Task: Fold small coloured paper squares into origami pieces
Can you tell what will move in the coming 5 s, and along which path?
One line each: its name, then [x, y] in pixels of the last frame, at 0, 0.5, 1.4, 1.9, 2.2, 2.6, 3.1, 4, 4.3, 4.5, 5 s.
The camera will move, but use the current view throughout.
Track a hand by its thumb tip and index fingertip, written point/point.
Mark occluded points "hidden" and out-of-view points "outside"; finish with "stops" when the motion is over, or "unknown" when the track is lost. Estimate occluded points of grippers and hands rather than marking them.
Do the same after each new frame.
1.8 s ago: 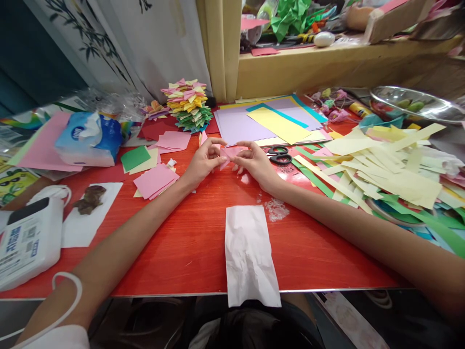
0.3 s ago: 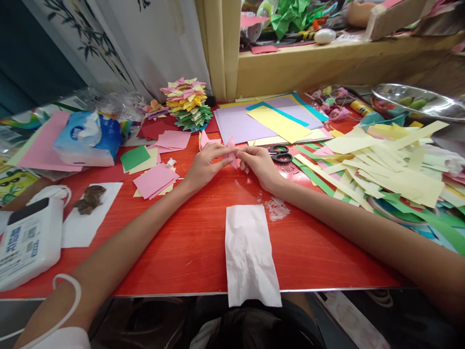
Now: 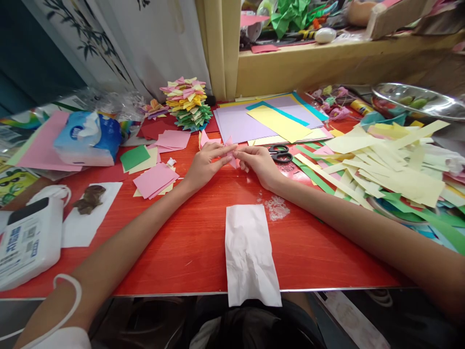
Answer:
small folded pink origami piece: [232, 153] [233, 156] [226, 153] [230, 149] [229, 149] [229, 149] [227, 154] [224, 155] [226, 145] [222, 167] [222, 167]
left hand: [232, 158]/[238, 146] [236, 162]/[240, 145] [228, 150]/[229, 155] [226, 157]/[233, 145] [225, 152]/[230, 156] [225, 148]/[226, 158] [224, 153]/[224, 163] [222, 152]/[229, 153] [184, 142]/[185, 135] [198, 142]/[191, 135] [197, 149]/[202, 143]
right hand: [236, 153]/[236, 161] [237, 152]/[239, 162] [231, 154]/[229, 162] [238, 151]/[234, 157] [236, 151]/[235, 158] [237, 151]/[237, 159] [230, 156]/[235, 166] [229, 160]/[233, 169] [235, 149]/[236, 162] [244, 138]/[258, 164] [234, 147]/[232, 162]

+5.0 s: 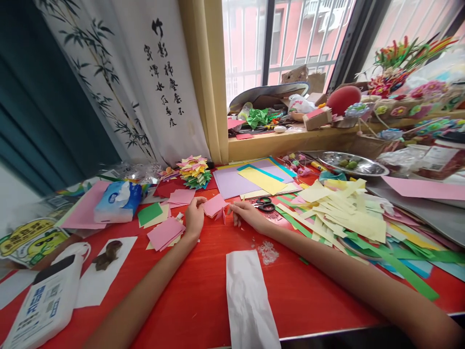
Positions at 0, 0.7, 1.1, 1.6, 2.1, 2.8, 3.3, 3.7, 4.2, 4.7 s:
pink paper square: [214, 206] [219, 208] [215, 208] [216, 212] [231, 208] [229, 221] [227, 213] [231, 214] [231, 217] [235, 218]
left hand: [202, 205]/[206, 200] [223, 213]/[219, 204] [223, 212]/[216, 203] [215, 209]/[218, 211] [228, 218]/[231, 216] [226, 212]/[228, 204] [217, 204]/[216, 197] [222, 209]/[222, 210] [223, 214]/[224, 217] [228, 216]/[230, 215]
right hand: [230, 205]/[229, 215] [226, 215]/[229, 224] [226, 217]/[229, 225] [226, 217]/[228, 225] [238, 198]/[226, 212] [230, 219]/[226, 216] [235, 204]/[231, 206] [236, 201]/[230, 204] [236, 204]/[231, 208] [237, 204]/[235, 209]

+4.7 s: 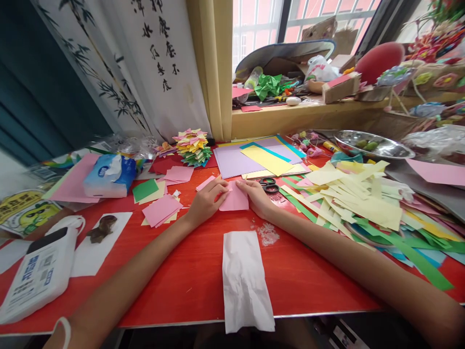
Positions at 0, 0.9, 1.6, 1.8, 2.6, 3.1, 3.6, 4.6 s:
left hand: [227, 194]/[229, 193] [227, 195]/[229, 196] [228, 198]/[231, 198] [229, 197]/[231, 197] [225, 191]/[227, 191] [222, 185]/[222, 184] [224, 190]/[225, 183] [223, 188]/[224, 179]
right hand: [238, 182]/[235, 188] [235, 183]/[231, 190] [234, 185]/[231, 189] [234, 188]/[232, 189] [231, 194]/[226, 183] [226, 197]/[224, 198] [230, 191]/[229, 195] [228, 195]/[228, 199]

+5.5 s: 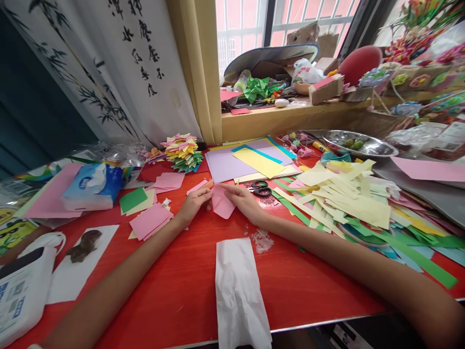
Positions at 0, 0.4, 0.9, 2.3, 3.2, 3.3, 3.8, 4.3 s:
pink paper square: [223, 201] [222, 204] [220, 205] [221, 207] stops
right hand: [228, 192]/[216, 186] [227, 194]/[218, 193] [226, 194]/[216, 190] [227, 197]/[214, 193] [229, 197]/[216, 194] [229, 197]/[216, 195] [222, 196]/[216, 194] [228, 185]/[223, 191]

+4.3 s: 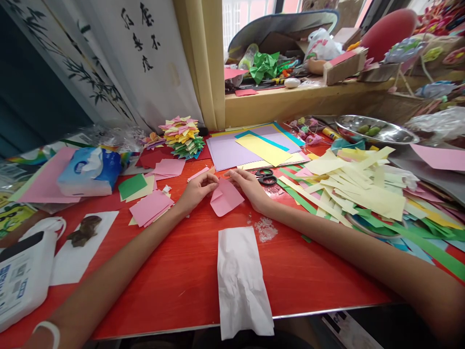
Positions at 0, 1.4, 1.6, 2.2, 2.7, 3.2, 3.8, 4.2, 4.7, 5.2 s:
pink paper square: [226, 197] [223, 195] [222, 196] [221, 196] [219, 197] [217, 197] stops
right hand: [231, 172]/[226, 178] [226, 183]/[217, 178] [226, 183]/[218, 179] [225, 185]/[217, 181] [224, 184]/[218, 184] [222, 186]/[218, 187] [220, 188]/[220, 193] [220, 188]/[220, 193] [221, 189]/[219, 192] [221, 184]/[217, 189]

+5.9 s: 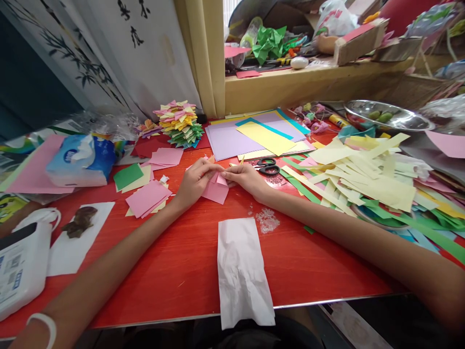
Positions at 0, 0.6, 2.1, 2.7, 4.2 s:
left hand: [216, 171]/[225, 169] [216, 170]/[225, 170] [221, 173]/[223, 173] [217, 169]/[220, 172] [215, 167]/[214, 178]
right hand: [220, 174]/[217, 178] [220, 174]/[220, 180] [220, 178]/[226, 186] stops

